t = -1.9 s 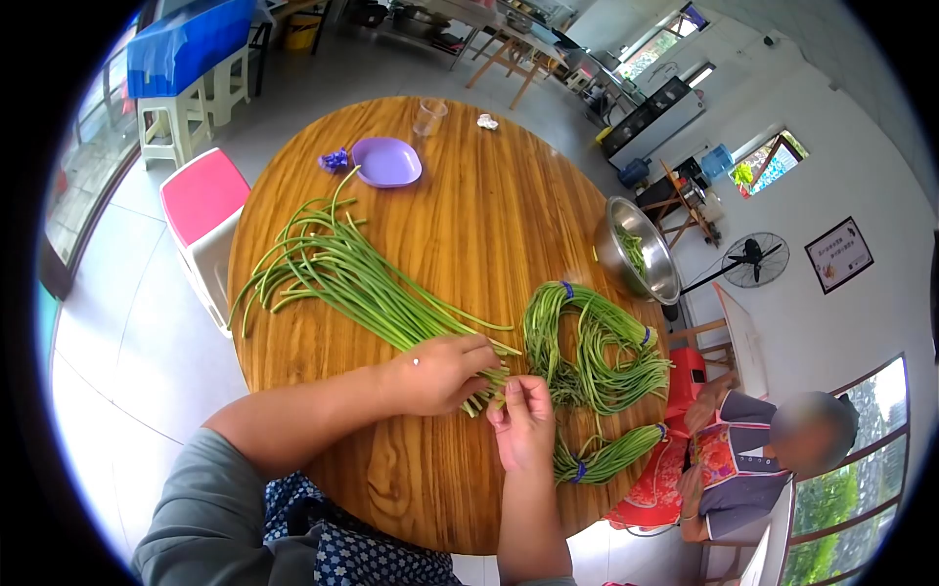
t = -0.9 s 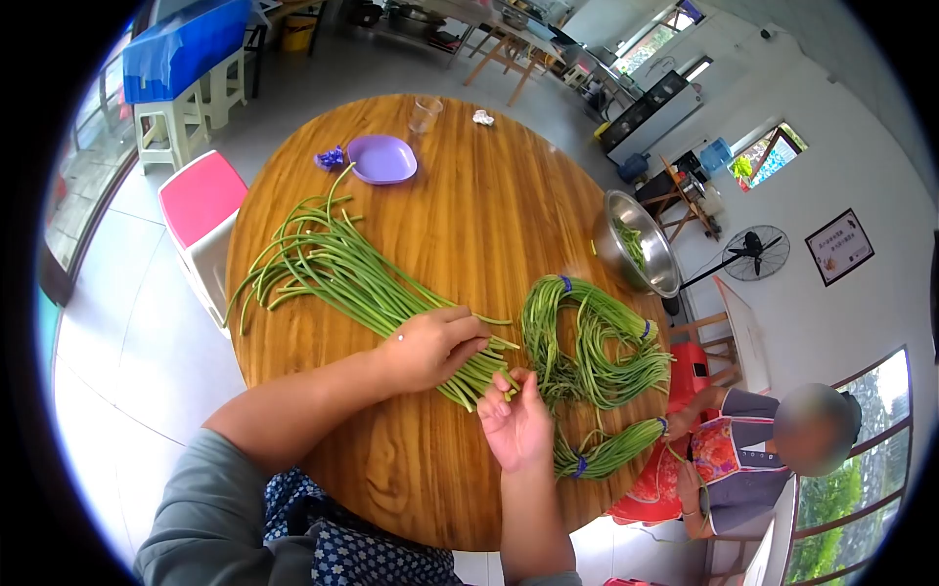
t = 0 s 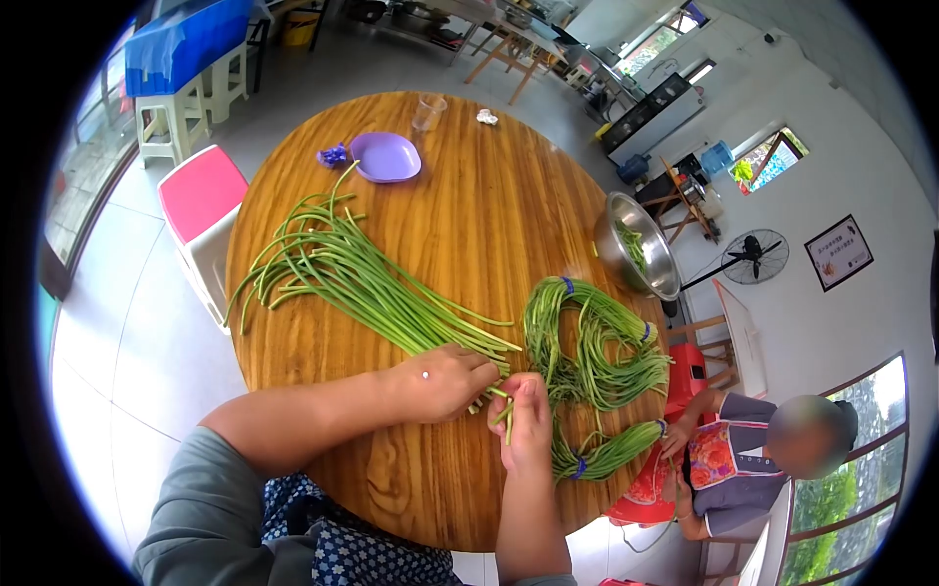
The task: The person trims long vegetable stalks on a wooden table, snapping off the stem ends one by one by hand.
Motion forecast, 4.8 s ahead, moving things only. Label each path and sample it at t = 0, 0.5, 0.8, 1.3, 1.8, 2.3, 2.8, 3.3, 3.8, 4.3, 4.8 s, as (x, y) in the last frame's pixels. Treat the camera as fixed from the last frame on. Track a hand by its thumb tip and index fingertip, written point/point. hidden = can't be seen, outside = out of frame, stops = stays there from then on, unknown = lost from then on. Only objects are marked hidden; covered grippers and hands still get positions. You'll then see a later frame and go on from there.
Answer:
long green garlic scape: (437, 366) (440, 357) (442, 368) (446, 364) (404, 329) (433, 327) (447, 329) (438, 346) (458, 369) (464, 370) (470, 344)
handful of snapped green stalk pieces: (508, 418) (514, 420) (500, 424) (509, 420) (516, 402) (526, 416) (528, 416) (511, 409) (507, 427) (515, 406) (519, 417)
left hand: (477, 394)/(484, 382) (482, 380)/(491, 372) (482, 396)/(493, 378) (482, 387)/(481, 375) (467, 316)/(465, 314) (480, 339)/(496, 331) (477, 346)/(495, 336) (480, 359)/(503, 336) (479, 382)/(489, 370) (483, 383)/(488, 375) (491, 348)/(496, 340)
right hand: (520, 383)/(510, 391) (533, 374)/(515, 372) (505, 381)/(495, 388) (518, 373)/(509, 390) (518, 403)/(518, 407) (552, 376)/(533, 373) (549, 378)/(533, 356) (524, 376)/(516, 373) (524, 373)/(514, 385) (513, 377)/(509, 392) (550, 377)/(534, 385)

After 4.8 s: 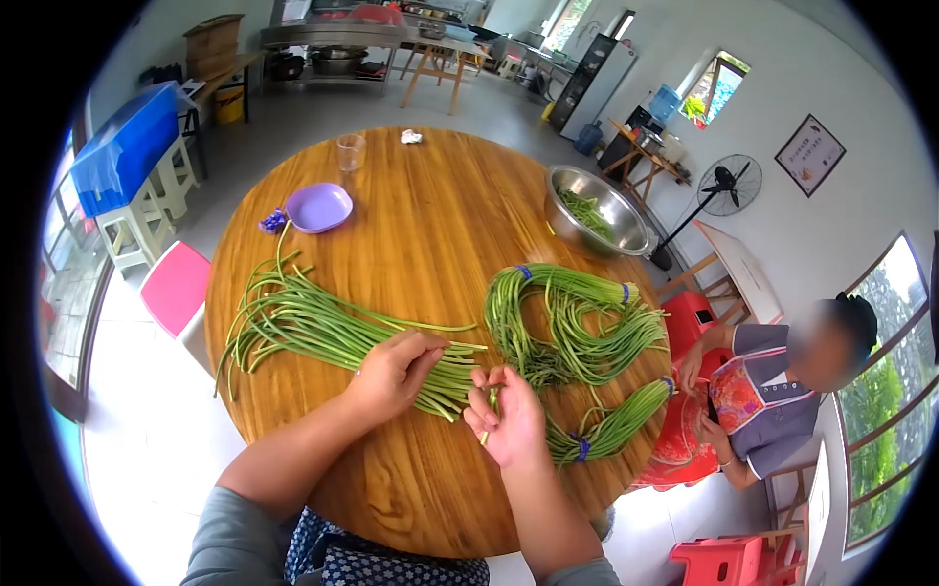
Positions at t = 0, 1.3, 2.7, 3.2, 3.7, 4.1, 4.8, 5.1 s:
long green garlic scape: (418, 356) (440, 394) (455, 396) (450, 389) (416, 341) (452, 382) hidden hidden
handful of snapped green stalk pieces: (489, 415) (467, 412) (492, 419) (475, 412) stops
left hand: (439, 355)/(441, 346) (454, 398)/(453, 393) (454, 403)/(453, 399) (456, 385)/(454, 384) (416, 334)/(423, 339) (449, 388)/(462, 360) (457, 396)/(471, 356) (457, 399)/(475, 355)
right hand: (511, 367)/(494, 380) (462, 389)/(472, 394) (486, 374)/(483, 384) (460, 394)/(474, 394) (448, 427)/(457, 420) (487, 378)/(481, 382) (485, 373)/(478, 378) (473, 378)/(473, 381)

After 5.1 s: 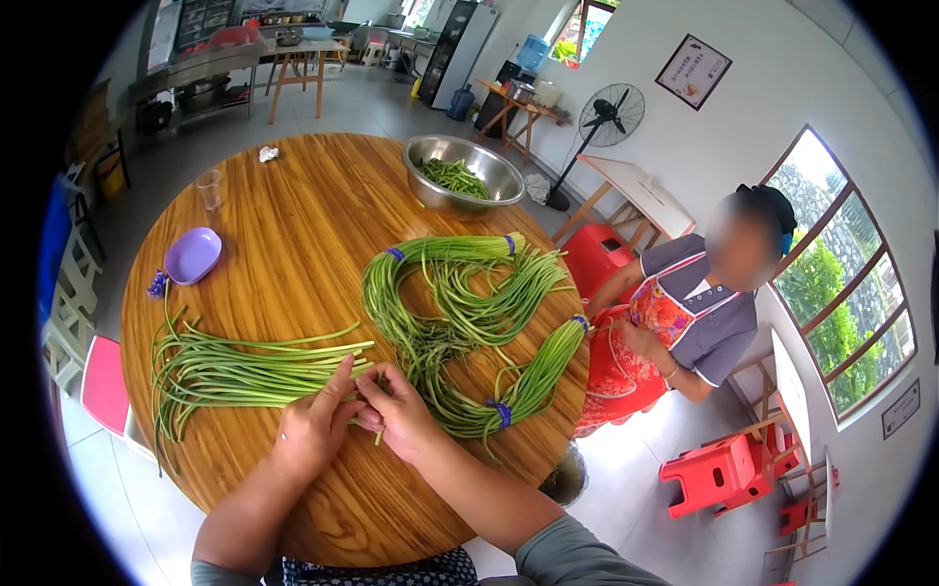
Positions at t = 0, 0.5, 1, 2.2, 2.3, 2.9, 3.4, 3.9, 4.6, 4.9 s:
handful of snapped green stalk pieces: (380, 410) (390, 402) (389, 400) (378, 394) (377, 397) (379, 393) (383, 394) (386, 397) (487, 167) hidden
left hand: (352, 404)/(348, 357) (365, 416)/(368, 398) (387, 437)/(379, 418) (379, 419)/(351, 388) (379, 419)/(350, 386) (382, 422)/(354, 384) (379, 418)/(355, 377) (347, 388)/(325, 354) (329, 377)/(313, 353) (322, 379)/(317, 361)
right hand: (361, 378)/(364, 380) (390, 362)/(384, 363) (391, 360)/(382, 358) (385, 363)/(370, 356) (379, 366)/(368, 357) (400, 355)/(371, 359) (388, 364)/(376, 355) (380, 372)/(377, 359) (509, 161)/(496, 175) (422, 251)/(416, 245)

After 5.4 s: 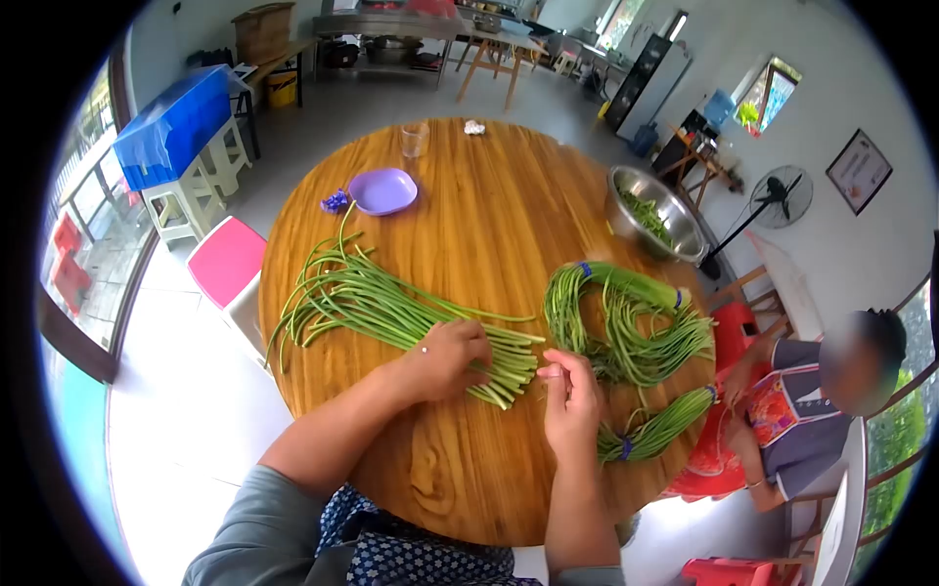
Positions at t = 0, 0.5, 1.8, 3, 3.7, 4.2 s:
long green garlic scape: (403, 319) (418, 328) (425, 344) (408, 331) stops
left hand: (482, 379)/(481, 364) (501, 369)/(499, 359) (524, 395)/(521, 394) (510, 380)/(512, 377) stops
right hand: (558, 366)/(552, 351) (549, 372)/(546, 360) (567, 370)/(553, 376) (517, 384)/(517, 386) (542, 367)/(532, 377) (580, 364)/(564, 369)

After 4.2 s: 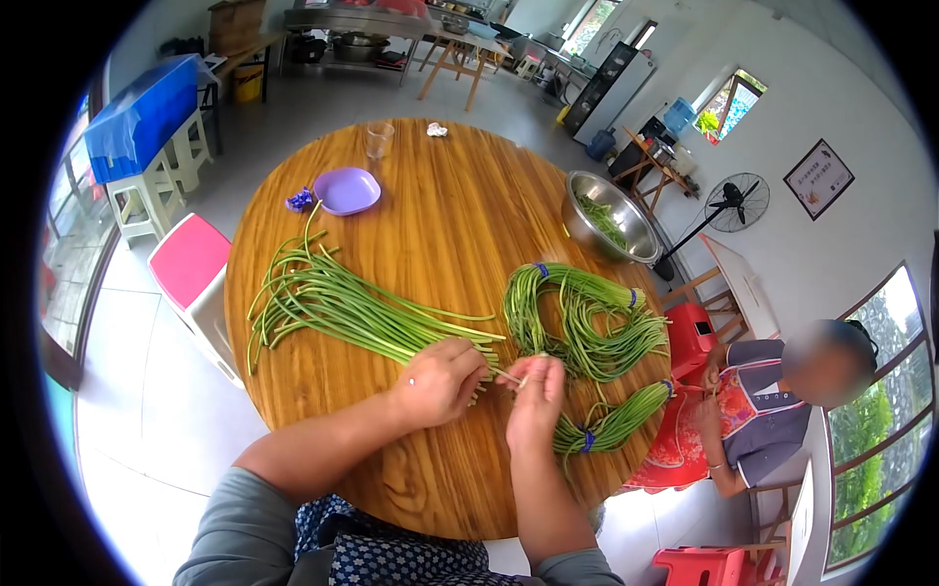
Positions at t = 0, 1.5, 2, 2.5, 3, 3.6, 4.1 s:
long green garlic scape: (381, 331) (373, 329) (363, 324) (366, 315) (399, 334) (395, 354) (378, 339)
pale stem end: hidden hidden (468, 368) (642, 403) (650, 513) hidden hidden
left hand: (479, 372)/(477, 369) (469, 363)/(473, 360) (460, 333)/(470, 337) (443, 321)/(449, 308) (457, 342)/(466, 328) (481, 383)/(487, 374) (469, 371)/(471, 360)
right hand: (542, 360)/(527, 365) (492, 386)/(492, 382) (481, 394)/(482, 390) (634, 435)/(641, 420) (647, 520)/(649, 512) (614, 428)/(614, 411) (501, 350)/(493, 351)

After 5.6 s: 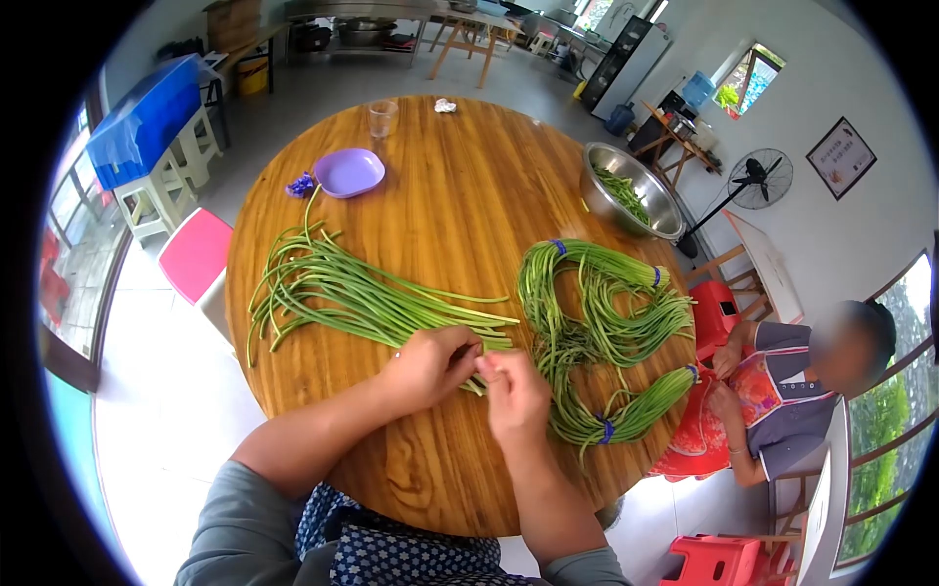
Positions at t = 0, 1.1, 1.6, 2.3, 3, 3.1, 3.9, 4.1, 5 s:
long green garlic scape: (389, 334) (408, 336) (418, 329) (433, 347) (435, 349) (437, 351) (431, 344) (429, 320) (465, 351)
handful of snapped green stalk pieces: hidden (512, 374) (517, 366) (501, 379) (514, 378) (498, 377) (476, 386) (516, 375) (514, 368)
left hand: (475, 360)/(474, 350) (471, 359)/(472, 346) (463, 331)/(470, 318) (474, 368)/(476, 358) (475, 359)/(487, 306) (478, 367)/(492, 313) (466, 345)/(462, 339) (459, 324)/(464, 315) (483, 353)/(481, 342)
right hand: (483, 361)/(490, 357) (525, 341)/(518, 350) (539, 342)/(524, 349) (508, 344)/(505, 350) (527, 341)/(513, 346) (495, 351)/(493, 354) (463, 376)/(471, 373) (538, 345)/(521, 350) (506, 349)/(509, 351)

